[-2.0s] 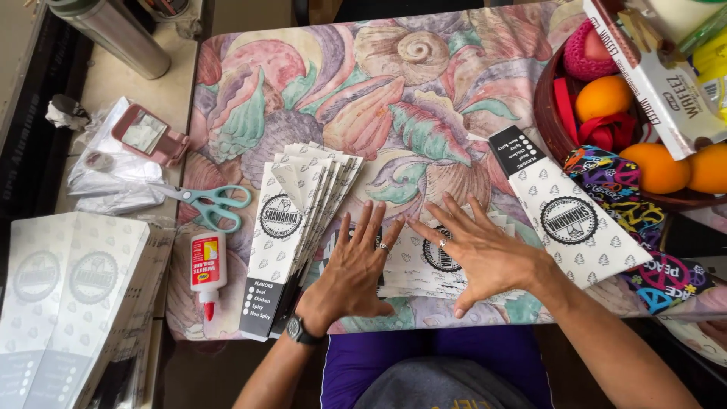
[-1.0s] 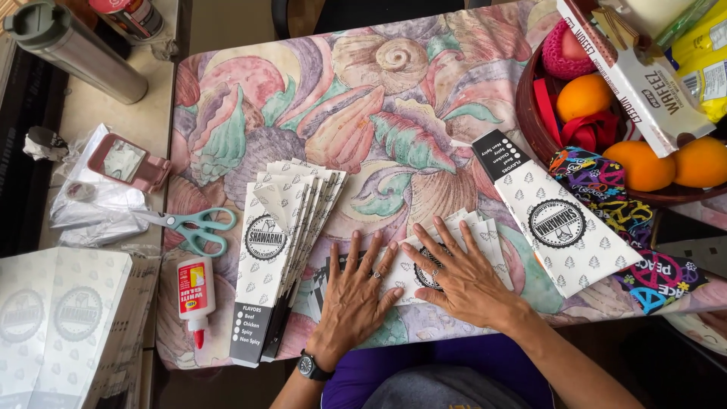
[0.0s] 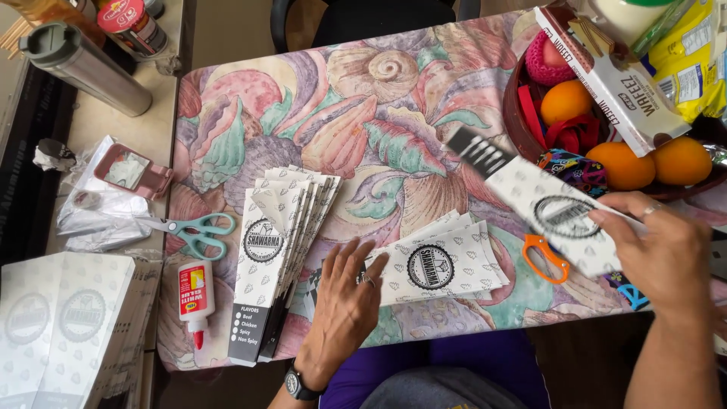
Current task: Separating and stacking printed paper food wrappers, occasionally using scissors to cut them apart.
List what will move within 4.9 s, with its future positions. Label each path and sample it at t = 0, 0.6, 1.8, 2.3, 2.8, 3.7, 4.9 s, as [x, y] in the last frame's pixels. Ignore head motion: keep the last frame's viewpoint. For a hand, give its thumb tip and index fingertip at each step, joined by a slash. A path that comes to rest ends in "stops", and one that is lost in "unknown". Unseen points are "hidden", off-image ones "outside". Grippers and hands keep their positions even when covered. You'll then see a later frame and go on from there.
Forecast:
bunch of folded shawarma wrappers: [557, 210] [453, 296] [416, 295] [360, 312] [276, 311] [393, 314] [270, 243]
printed shawarma wrapper: hidden hidden hidden [429, 276] [414, 277] [395, 275] [395, 275]
left hand: [376, 275]/[384, 256] [414, 332]/[411, 303] [384, 342]/[378, 313] [328, 358]/[328, 324] [250, 375]/[240, 337] [362, 358]/[359, 320] [311, 277]/[287, 246]
right hand: [595, 216]/[608, 207] [459, 265]/[448, 254] [484, 266]/[480, 249] [492, 246]/[488, 236] [494, 245]/[493, 240] [467, 283]/[458, 265] [558, 243]/[558, 226]

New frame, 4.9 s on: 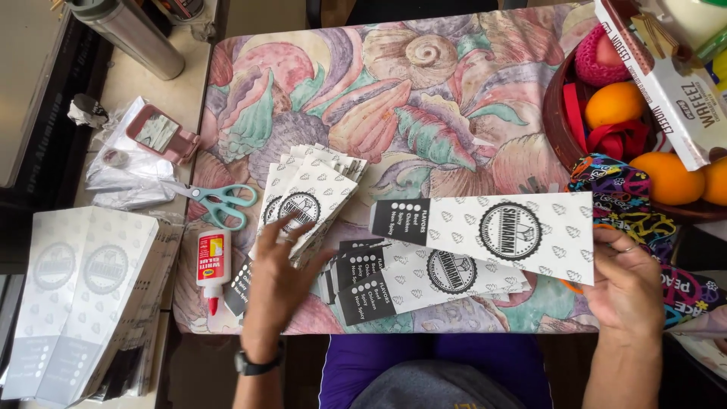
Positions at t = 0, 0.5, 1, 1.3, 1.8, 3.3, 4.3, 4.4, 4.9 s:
bunch of folded shawarma wrappers: [295, 218] [295, 218] [295, 218] [295, 218] [295, 218] [295, 218] [363, 253] [382, 257] [408, 282]
printed shawarma wrapper: [502, 231] [469, 257] [446, 241] [437, 222] [435, 242] hidden hidden hidden hidden
printed shawarma wrapper: hidden hidden hidden [447, 260] [591, 269] [444, 262] stops
left hand: [334, 256]/[312, 222] [411, 288]/[409, 277] [404, 272]/[388, 269] [394, 256]/[381, 257] [395, 265]/[397, 264] [404, 296]/[384, 223] [351, 292]/[342, 263] [368, 300]/[358, 269] [399, 331]/[389, 277]
right hand: [589, 250]/[592, 233] [545, 258]/[545, 240] [466, 273]/[467, 259] [481, 263]/[452, 273] [668, 317]/[643, 286] [439, 299]/[426, 229] [488, 221]/[460, 204] [467, 240]/[464, 208] [487, 263]/[483, 244]

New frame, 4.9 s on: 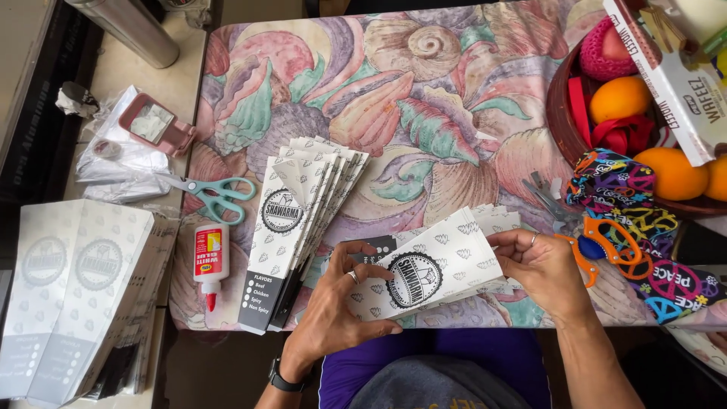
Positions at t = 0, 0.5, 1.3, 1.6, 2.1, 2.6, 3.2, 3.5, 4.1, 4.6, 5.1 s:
bunch of folded shawarma wrappers: [411, 281] [397, 287] [274, 213] [220, 196] [275, 210] [282, 223] stops
printed shawarma wrapper: hidden [491, 244] [515, 206] [517, 209] [513, 212] [477, 228] [454, 245] [445, 233] [438, 244] [446, 247] [446, 247]
printed shawarma wrapper: hidden hidden hidden hidden hidden hidden hidden hidden [486, 317] [488, 346] [453, 303]
left hand: [403, 330]/[392, 275] [387, 332]/[375, 279] [268, 238]/[249, 225] [223, 226]/[202, 220] [273, 233]/[258, 223] [329, 246]/[297, 218] [406, 264]/[403, 264] [408, 261]/[397, 260] [387, 224]/[385, 220] [415, 265]/[408, 251] [425, 296]/[415, 292]
right hand: [490, 261]/[485, 241] [513, 252]/[512, 233] [581, 227]/[593, 209] [582, 231]/[593, 213] [577, 233]/[587, 213] [549, 238]/[555, 216] [521, 255]/[527, 234] [523, 246]/[529, 238] [530, 351]/[509, 339] [506, 314]/[505, 316] [489, 284]/[477, 283]

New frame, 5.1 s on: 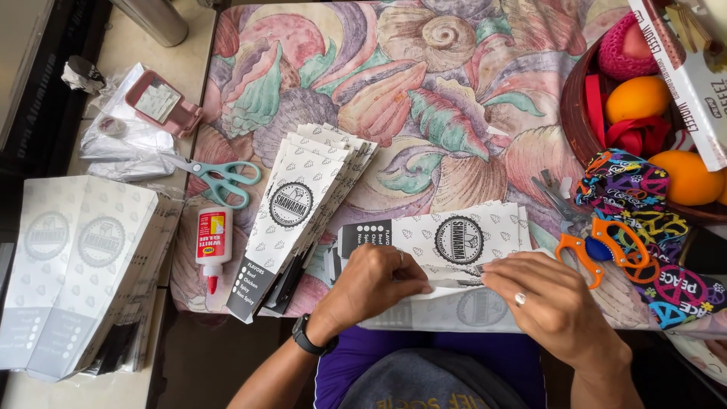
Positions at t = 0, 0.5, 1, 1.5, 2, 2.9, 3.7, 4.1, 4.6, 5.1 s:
bunch of folded shawarma wrappers: [287, 210] [287, 210] [287, 210] [287, 210] [287, 210] [287, 210] [304, 189] [426, 256] [395, 235] [378, 240]
printed shawarma wrapper: [460, 298] [451, 221] [454, 255] hidden hidden hidden hidden hidden hidden hidden
printed shawarma wrapper: hidden [604, 351] [451, 231] [458, 245] [458, 245] [458, 245] [458, 245] hidden hidden hidden
printed shawarma wrapper: hidden hidden hidden hidden hidden hidden hidden hidden [468, 253] [483, 247]
left hand: [431, 290]/[421, 285] [408, 217]/[403, 219] [365, 264]/[364, 270] [397, 293]/[412, 204] [397, 284]/[411, 213] [415, 269]/[400, 216] [264, 226]/[259, 223] [365, 264]/[355, 259] [348, 258]/[340, 254] [309, 271]/[310, 253]
right hand: [498, 280]/[486, 279] [684, 399]/[665, 357] [494, 238]/[471, 241] [471, 299]/[434, 199] [480, 288]/[439, 211] [476, 259]/[491, 205] [514, 243]/[517, 196] [497, 246]/[541, 183] [524, 242]/[536, 230] [548, 232]/[557, 208]

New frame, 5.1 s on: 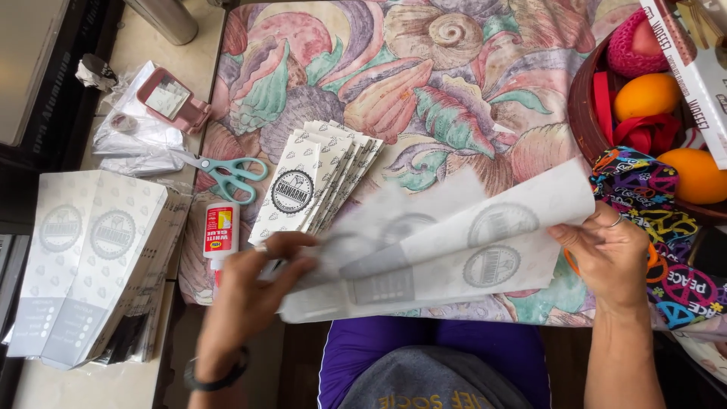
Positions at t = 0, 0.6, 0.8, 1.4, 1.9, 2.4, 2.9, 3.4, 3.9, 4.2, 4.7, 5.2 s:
bunch of folded shawarma wrappers: [381, 236] [230, 264] [304, 264] [248, 238] [381, 232] [406, 236] [412, 249] [408, 235] [375, 198] [373, 193] [342, 201] [280, 191]
printed shawarma wrapper: [486, 245] [462, 243] [465, 245] hidden hidden hidden hidden hidden hidden hidden hidden hidden
printed shawarma wrapper: hidden hidden hidden hidden hidden hidden hidden hidden [400, 241] [400, 234] [432, 232] [468, 230]
left hand: [312, 266]/[314, 248] [158, 307]/[138, 302] [236, 306]/[211, 291] [191, 253]/[163, 225] [338, 265]/[328, 260] [382, 261]/[367, 241] [373, 250]/[362, 234] [363, 225]/[353, 218] [343, 205]/[338, 201] [344, 199]/[337, 198] [302, 185]/[295, 183] [235, 196]/[223, 187]
right hand: [552, 231]/[561, 207] [547, 225]/[516, 234] [512, 229]/[506, 194] [544, 216]/[540, 214] [519, 254]/[511, 197] [474, 250]/[494, 194] [496, 234]/[501, 233] [515, 245]/[524, 247] [494, 237]/[487, 206] [436, 246]/[406, 248] unknown

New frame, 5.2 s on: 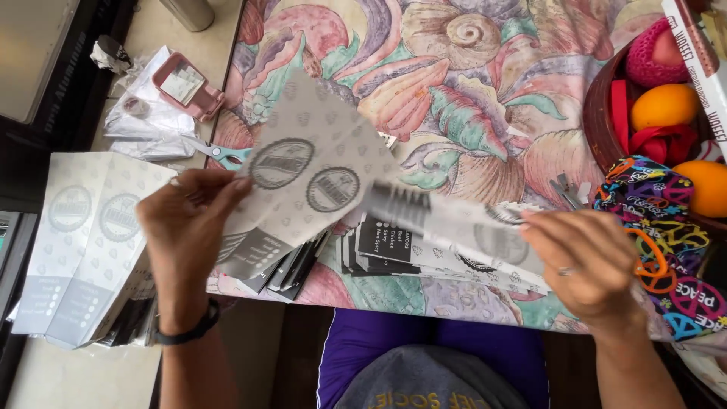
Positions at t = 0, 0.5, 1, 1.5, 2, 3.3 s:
bunch of folded shawarma wrappers: [298, 182] [386, 208] [469, 217] [483, 221] stops
left hand: [252, 185]/[241, 175] [314, 214]/[301, 206] [422, 175]/[416, 169] [463, 257]/[461, 232] [423, 248]/[430, 221] [427, 283]/[424, 222]
right hand: [535, 229]/[523, 231] [481, 263]/[482, 260] [582, 263]/[621, 216] [549, 254]/[551, 241] [499, 260]/[483, 239] [492, 299]/[498, 277]

